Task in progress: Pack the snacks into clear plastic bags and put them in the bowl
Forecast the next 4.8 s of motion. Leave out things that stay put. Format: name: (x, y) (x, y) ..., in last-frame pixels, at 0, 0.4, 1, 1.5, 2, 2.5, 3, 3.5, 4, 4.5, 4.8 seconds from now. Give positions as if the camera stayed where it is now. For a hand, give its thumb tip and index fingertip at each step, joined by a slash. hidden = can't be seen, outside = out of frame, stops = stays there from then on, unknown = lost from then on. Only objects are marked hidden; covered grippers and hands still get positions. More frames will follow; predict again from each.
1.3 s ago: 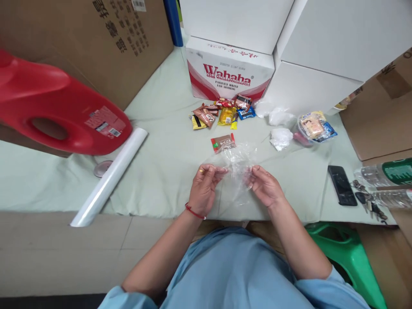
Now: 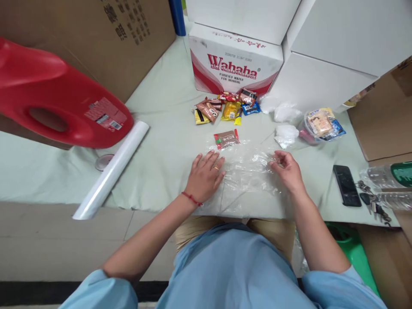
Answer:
clear plastic wrap sheet: (246, 179) (243, 179) (239, 175) (238, 177) (238, 177) (238, 177) (238, 177) (238, 177) (238, 177) (241, 173) (241, 175)
yellow snack packet: (230, 112) (230, 112) (230, 112) (234, 107) (236, 175) stops
slim blue and yellow snack bar: (238, 116) (238, 116) (238, 116) (238, 116) (238, 116) (243, 118) (236, 169) stops
left hand: (220, 172)/(223, 161) (221, 175)/(220, 158) (212, 175)/(215, 160) (212, 175)/(215, 160) (212, 175)/(215, 161) (213, 175)/(215, 160) (213, 175)/(214, 160) (213, 175)/(214, 159) (212, 174)/(211, 156) (204, 190)/(216, 180) (208, 204)/(216, 191)
right hand: (271, 161)/(276, 151) (264, 240)/(250, 221) (254, 141)/(253, 143) (236, 114)/(241, 107) (245, 181)/(231, 169) (246, 123)/(249, 121) (249, 173)/(243, 167) (239, 178)/(234, 165) (233, 180)/(231, 161) (258, 201)/(259, 186) (262, 201)/(255, 200)

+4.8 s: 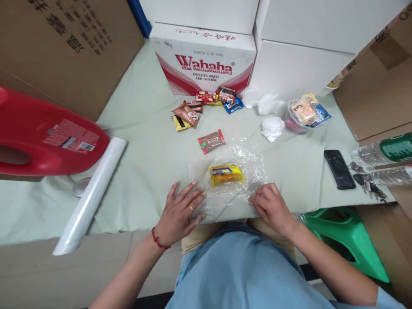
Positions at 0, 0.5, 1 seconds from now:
clear plastic wrap sheet: (227, 179) (223, 172) (219, 171)
left hand: (200, 212)/(207, 198) (200, 165)/(198, 173) (197, 161)/(197, 166)
right hand: (255, 201)/(247, 201) (239, 161)/(235, 163) (227, 170)/(220, 172)

